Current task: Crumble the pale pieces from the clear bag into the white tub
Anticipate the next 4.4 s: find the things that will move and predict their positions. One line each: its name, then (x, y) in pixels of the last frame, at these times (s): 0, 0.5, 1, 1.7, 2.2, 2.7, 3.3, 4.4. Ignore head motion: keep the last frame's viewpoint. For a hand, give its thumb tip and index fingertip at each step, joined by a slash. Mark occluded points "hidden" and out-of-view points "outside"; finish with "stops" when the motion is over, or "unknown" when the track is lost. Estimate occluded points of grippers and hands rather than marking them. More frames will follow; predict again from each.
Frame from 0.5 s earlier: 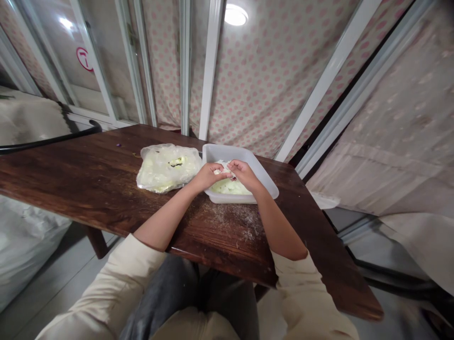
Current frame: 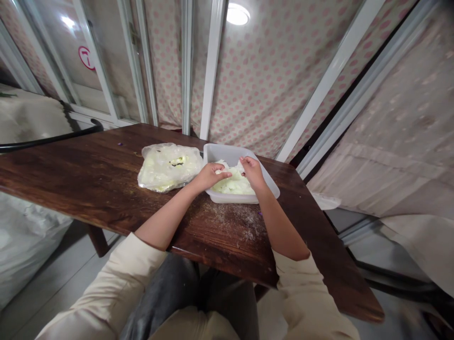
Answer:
left hand: (232, 174)/(225, 179) (225, 163)/(226, 171) (225, 163)/(225, 167) (224, 164)/(220, 174) (222, 163)/(220, 172) (220, 163)/(218, 174) (224, 165)/(222, 171) (218, 163)/(219, 172)
right hand: (238, 157)/(242, 166) (228, 165)/(230, 172) (227, 166)/(230, 170) (225, 168)/(228, 176) (227, 165)/(229, 173) (227, 165)/(229, 171) (226, 167)/(227, 173) (233, 161)/(234, 169)

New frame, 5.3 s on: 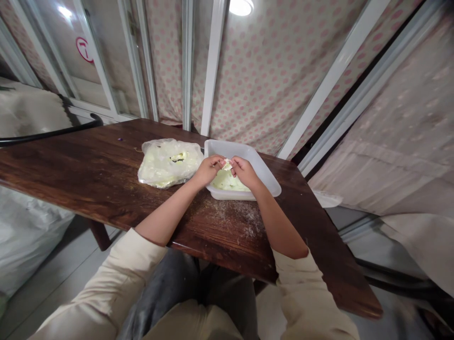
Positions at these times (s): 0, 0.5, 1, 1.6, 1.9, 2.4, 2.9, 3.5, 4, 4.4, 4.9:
left hand: (225, 162)/(227, 167) (226, 165)/(224, 167) (231, 173)/(224, 173) (222, 157)/(225, 162) (225, 162)/(223, 166) (221, 161)/(221, 169) (223, 158)/(224, 162) (228, 163)/(223, 163) (226, 164)/(223, 167) (229, 165)/(223, 163) (230, 165)/(229, 165)
right hand: (230, 161)/(231, 169) (235, 156)/(236, 167) (243, 153)/(243, 162) (232, 160)/(234, 168) (228, 164)/(230, 171) (226, 165)/(230, 171) (228, 162)/(232, 169) stops

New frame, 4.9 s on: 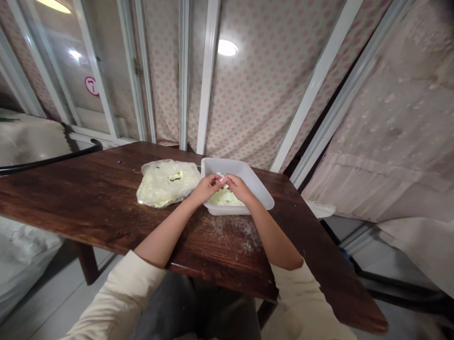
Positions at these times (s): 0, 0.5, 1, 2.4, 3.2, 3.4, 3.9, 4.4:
right hand: (223, 178)/(226, 186) (224, 179)/(226, 186) (221, 183)/(226, 188) (222, 181)/(228, 188) (221, 181)/(221, 178) (223, 179)/(225, 181) (221, 181)/(222, 183) (223, 180)/(224, 186)

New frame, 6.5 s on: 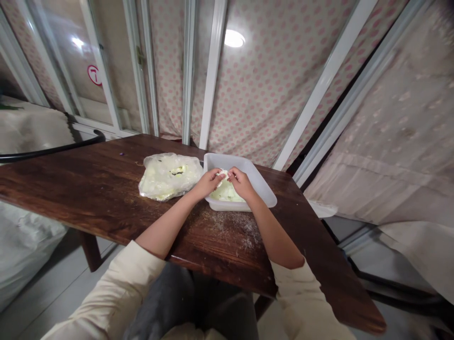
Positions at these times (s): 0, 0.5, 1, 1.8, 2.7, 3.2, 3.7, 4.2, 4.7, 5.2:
small clump of pale petal-like pieces: (223, 174) (222, 174) (222, 178) (221, 175) (220, 182) (219, 183) (220, 181) stops
left hand: (226, 175)/(225, 178) (227, 178)/(220, 182) (230, 183)/(224, 181) (224, 178)/(221, 182) (229, 186)/(225, 187) (229, 188)/(223, 190) (230, 183)/(224, 188) (229, 187)/(225, 188) (227, 182)/(222, 188) (229, 184)/(227, 184)
right hand: (228, 173)/(229, 178) (226, 175)/(226, 178) (232, 170)/(233, 176) (233, 168)/(238, 176) (236, 166)/(241, 170) unknown

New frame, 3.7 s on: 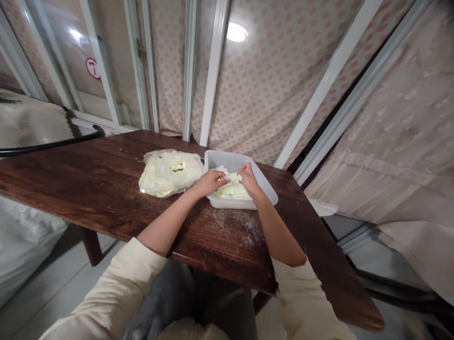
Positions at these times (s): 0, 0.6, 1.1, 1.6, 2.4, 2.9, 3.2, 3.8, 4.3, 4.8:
small clump of pale petal-like pieces: (221, 178) (221, 179) (223, 177) (222, 176) (226, 176) (223, 172) stops
left hand: (231, 180)/(225, 186) (230, 185)/(227, 185) (229, 180)/(224, 186) (231, 182)/(228, 181) (229, 176)/(225, 182) (226, 175)/(226, 170) (225, 173)/(224, 170) (217, 170)/(220, 168) (223, 169)/(221, 166) (224, 173)/(223, 167)

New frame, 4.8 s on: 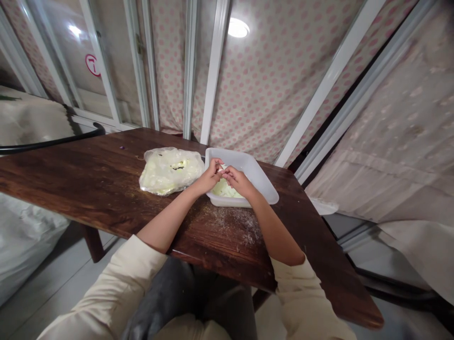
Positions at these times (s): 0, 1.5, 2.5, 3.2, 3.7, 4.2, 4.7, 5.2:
left hand: (225, 171)/(224, 165) (227, 172)/(215, 175) (227, 172)/(225, 174) (229, 176)/(226, 173) (228, 175)/(224, 172) (227, 174)/(225, 172) (227, 174)/(224, 174) (226, 175)/(224, 175)
right hand: (223, 175)/(224, 178) (228, 172)/(228, 173) (236, 163)/(237, 171) (228, 172)/(228, 174) (230, 167)/(237, 173) (227, 172)/(226, 173) (229, 169)/(237, 175) (233, 167)/(237, 174)

